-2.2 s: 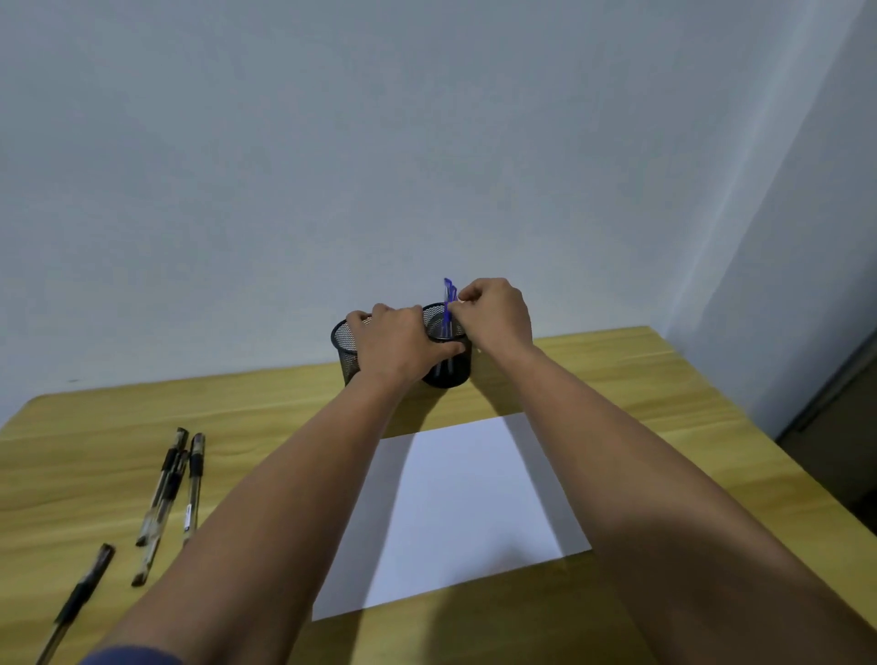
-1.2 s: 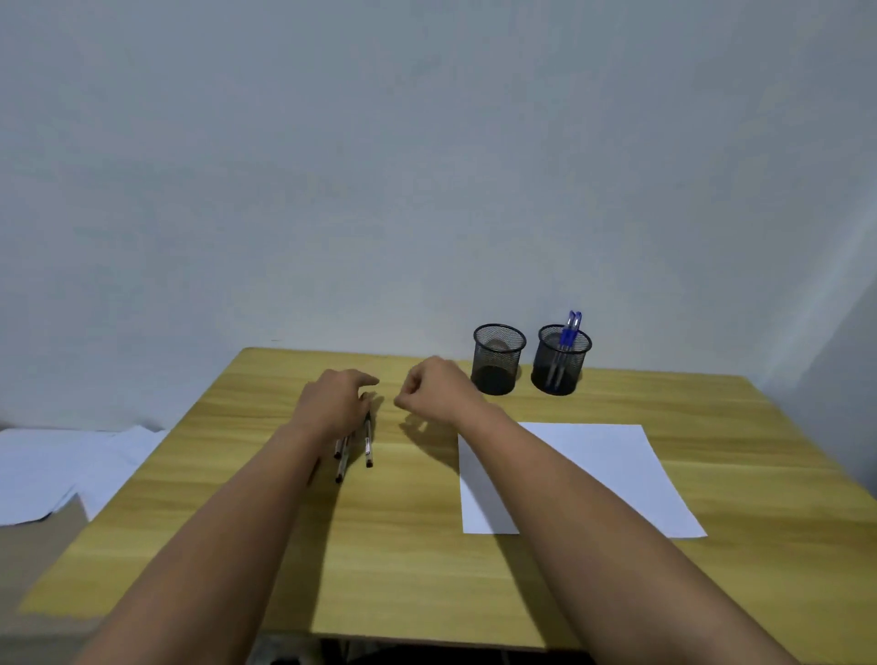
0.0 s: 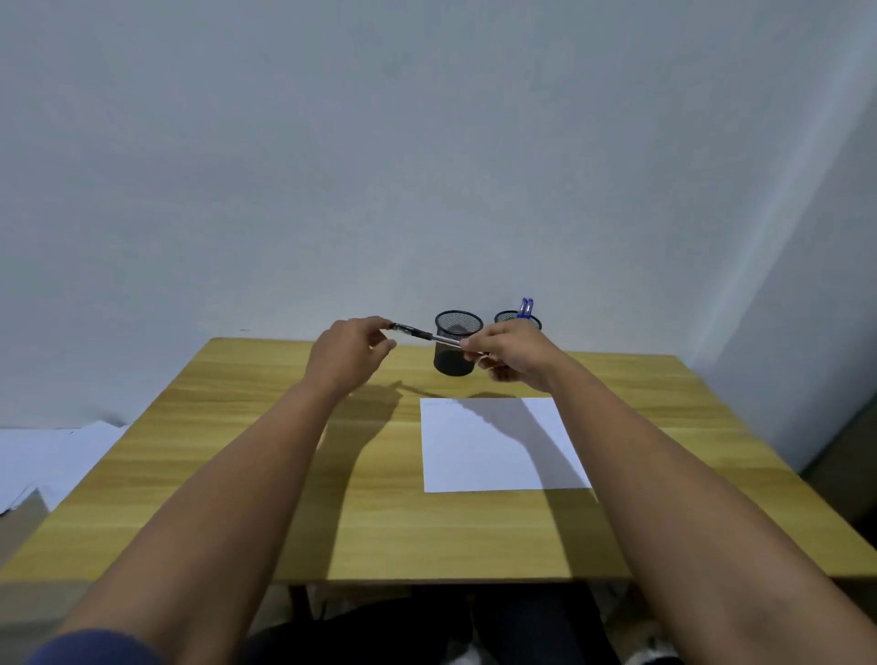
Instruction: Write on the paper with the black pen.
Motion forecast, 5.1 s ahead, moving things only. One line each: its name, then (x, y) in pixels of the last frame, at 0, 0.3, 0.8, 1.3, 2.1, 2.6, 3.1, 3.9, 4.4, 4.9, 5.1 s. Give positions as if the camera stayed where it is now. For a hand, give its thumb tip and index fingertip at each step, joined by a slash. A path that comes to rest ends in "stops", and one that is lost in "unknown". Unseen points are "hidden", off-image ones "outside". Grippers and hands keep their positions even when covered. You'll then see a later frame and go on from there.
black gel pen: (438, 339) (479, 335) (500, 344) (570, 337) (513, 373) (503, 380) (498, 388) (496, 388) (507, 384) (499, 387) (497, 388)
left hand: (391, 341)/(391, 325) (436, 349)/(436, 351) (478, 368)/(474, 384) (396, 394)/(389, 405) (441, 429)/(426, 398) stops
right hand: (462, 347)/(465, 352) (490, 326)/(495, 331) (487, 339)/(480, 355) (562, 333)/(554, 343) (483, 363)/(488, 382) (472, 369)/(483, 398) (466, 384)/(475, 403) (467, 384)/(475, 405) (473, 365)/(478, 396) (469, 385)/(478, 404) (469, 388)/(479, 405)

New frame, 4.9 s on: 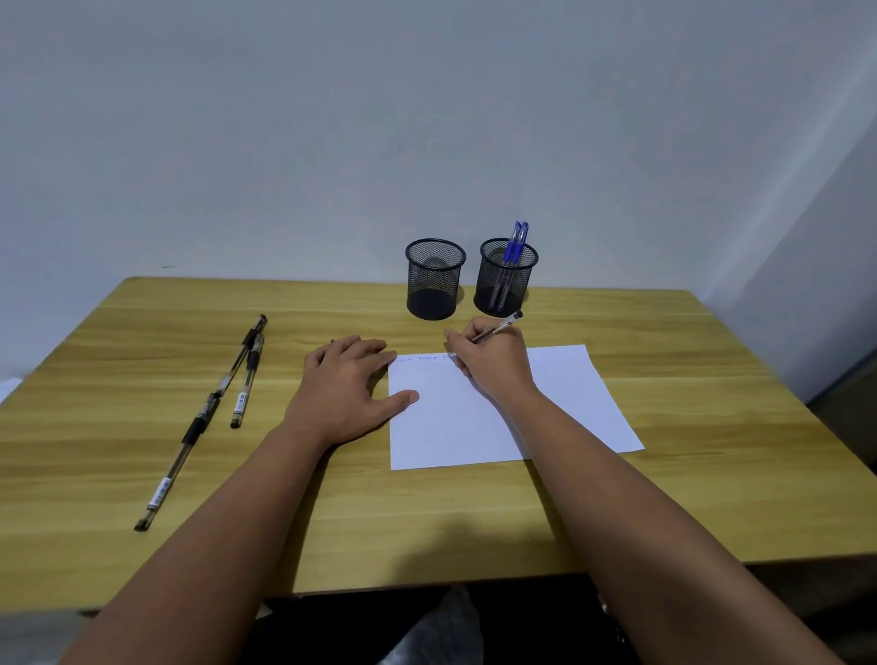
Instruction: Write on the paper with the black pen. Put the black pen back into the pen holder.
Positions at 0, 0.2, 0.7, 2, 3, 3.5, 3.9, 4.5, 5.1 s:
black gel pen: (486, 335) (485, 336) (488, 333) (491, 333) (472, 313) (442, 314) (439, 311) (432, 334) (448, 294)
left hand: (411, 393)/(393, 351) (411, 393)/(394, 352) (411, 393)/(394, 353) (411, 393)/(394, 352) (328, 356)/(338, 351) (352, 316)/(364, 314) (368, 309)/(385, 310) (384, 301)/(392, 304) (405, 259)/(413, 251)
right hand: (450, 333)/(461, 356) (450, 336)/(462, 356) (459, 336)/(470, 359) (475, 332)/(485, 352) (450, 302)/(454, 315) (438, 305)/(433, 315) (434, 303)/(434, 307) (431, 341)/(429, 339) (457, 297)/(451, 299)

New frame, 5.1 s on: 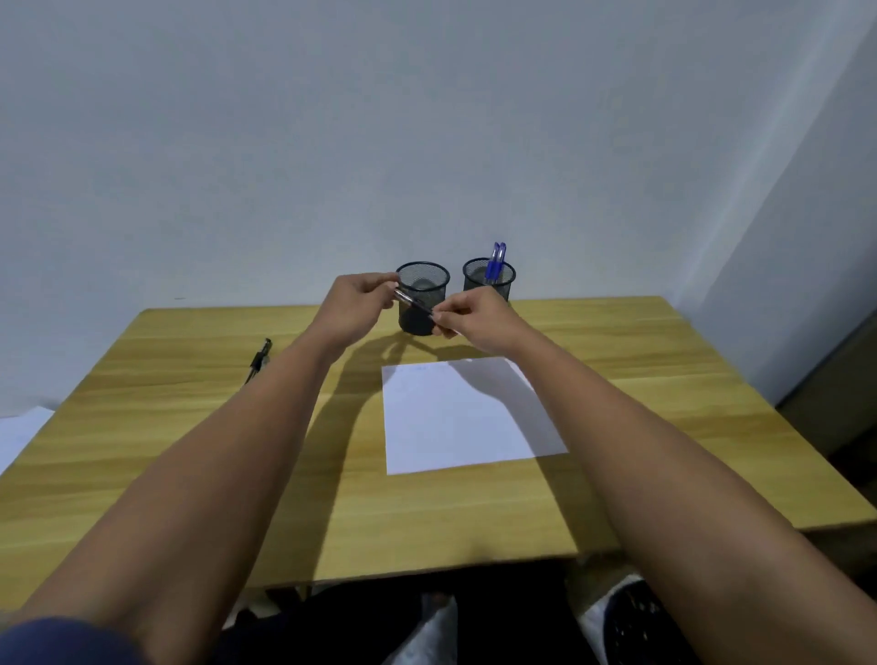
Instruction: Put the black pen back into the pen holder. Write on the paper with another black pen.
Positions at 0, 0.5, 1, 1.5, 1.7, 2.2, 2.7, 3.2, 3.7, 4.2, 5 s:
black gel pen: (432, 314) (425, 233) (417, 282) stops
black gel pen: (257, 389) (257, 389) (257, 389) (257, 389) (245, 403) (312, 361) (427, 296) (466, 309) (554, 310) (504, 332) (492, 347)
left hand: (391, 286)/(398, 278) (440, 305)/(403, 280) (418, 306)/(387, 282) (254, 349)/(266, 335) (248, 378)/(266, 363) (293, 365)/(300, 354) (394, 329)/(395, 350) (428, 333)/(427, 350) (350, 370)/(348, 370) (403, 406)/(394, 372) (401, 406)/(390, 368)
right hand: (440, 316)/(435, 319) (422, 238)/(428, 237) (414, 262)/(418, 258) (298, 361)/(304, 366) (249, 406)/(276, 408) (325, 360)/(339, 369) (421, 285)/(413, 307) (456, 295)/(449, 315) (528, 296)/(537, 310) (472, 321)/(480, 342) (459, 345)/(470, 366)

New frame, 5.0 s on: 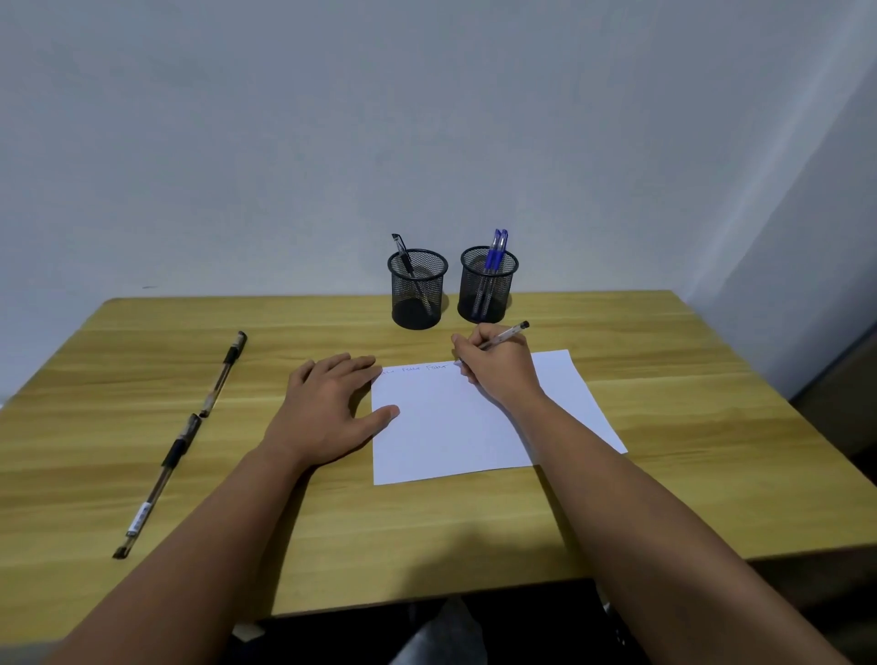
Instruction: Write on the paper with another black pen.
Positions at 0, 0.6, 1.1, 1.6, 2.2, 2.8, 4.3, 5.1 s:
black gel pen: (493, 341) (488, 344) (504, 338) (496, 340) (496, 340) (499, 338) (527, 332) (478, 330)
left hand: (391, 406)/(380, 364) (392, 408)/(380, 366) (392, 408)/(380, 365) (392, 407)/(381, 366) (392, 408)/(380, 366) (391, 408)/(380, 366) (392, 408)/(381, 366) (331, 386)/(333, 379)
right hand: (456, 339)/(468, 362) (455, 342)/(468, 365) (465, 321)/(475, 352) (464, 340)/(475, 363) (468, 343)/(478, 364) (473, 344)/(482, 364) (496, 332)/(499, 348) (455, 321)/(458, 332)

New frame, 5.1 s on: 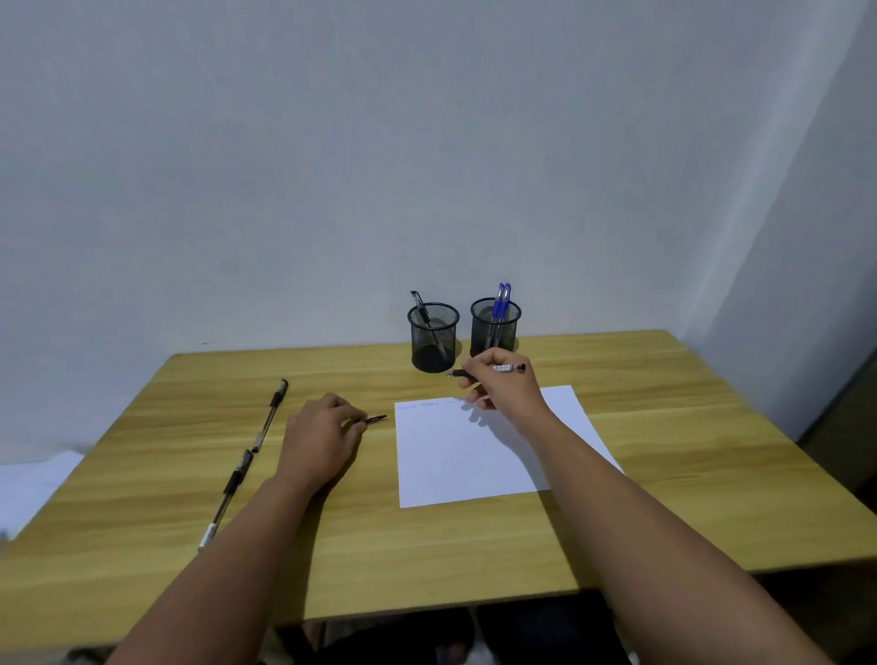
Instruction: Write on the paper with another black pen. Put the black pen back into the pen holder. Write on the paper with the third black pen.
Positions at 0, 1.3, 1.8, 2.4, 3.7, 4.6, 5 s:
black gel pen: (486, 370) (454, 370) (435, 376) (459, 308) (434, 321) stops
black gel pen: (270, 415) (270, 415) (270, 415) (270, 415) (269, 419) (344, 356) (419, 318)
left hand: (361, 423)/(362, 417) (394, 378)/(405, 380) (390, 344)/(401, 353) (408, 327)/(395, 313) (270, 393)/(293, 380) (319, 354)/(327, 352) (378, 337)/(383, 335)
right hand: (466, 363)/(469, 372) (443, 370)/(452, 372) (436, 384)/(434, 381) (456, 320)/(458, 320) (348, 353)/(348, 359) (370, 363)/(371, 361) (413, 313)/(410, 322)

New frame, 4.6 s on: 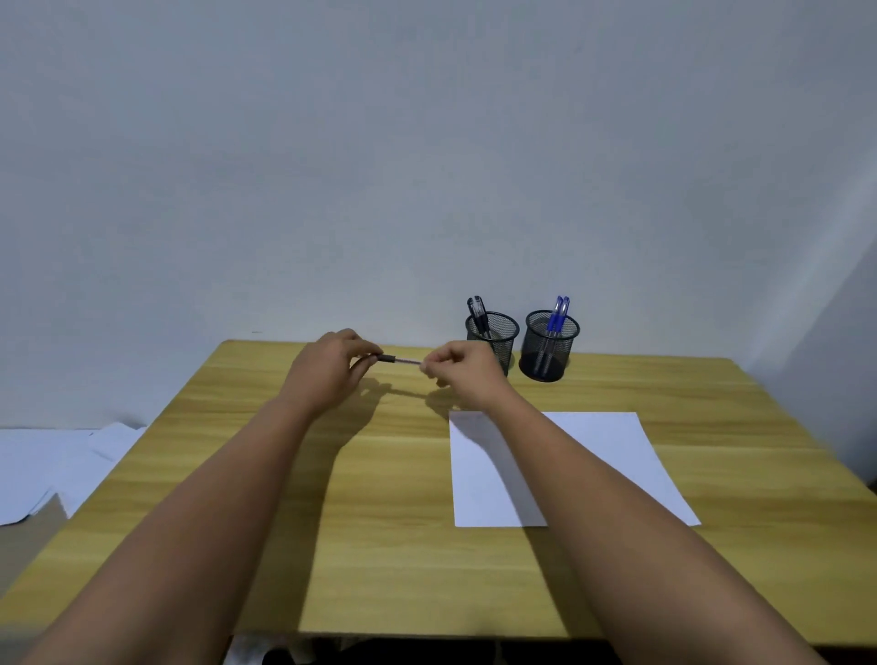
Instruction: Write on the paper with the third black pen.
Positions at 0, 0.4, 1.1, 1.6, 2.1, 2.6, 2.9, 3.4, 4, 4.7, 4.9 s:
black gel pen: (400, 361) (490, 335) (642, 372) (622, 391) (598, 403) (589, 403) (592, 404) (601, 401) (591, 402) stops
left hand: (373, 356)/(380, 355) (441, 347)/(444, 345) (394, 416)/(391, 416) (470, 453)/(457, 414) stops
right hand: (424, 369)/(426, 368) (477, 323)/(473, 333) (602, 353)/(605, 368) (582, 376)/(584, 390) (558, 391)/(568, 411) (553, 397)/(567, 421) (558, 400)/(571, 421) (565, 386)/(573, 410) (556, 399)/(573, 422) (565, 399)/(577, 421) (566, 401)/(579, 421)

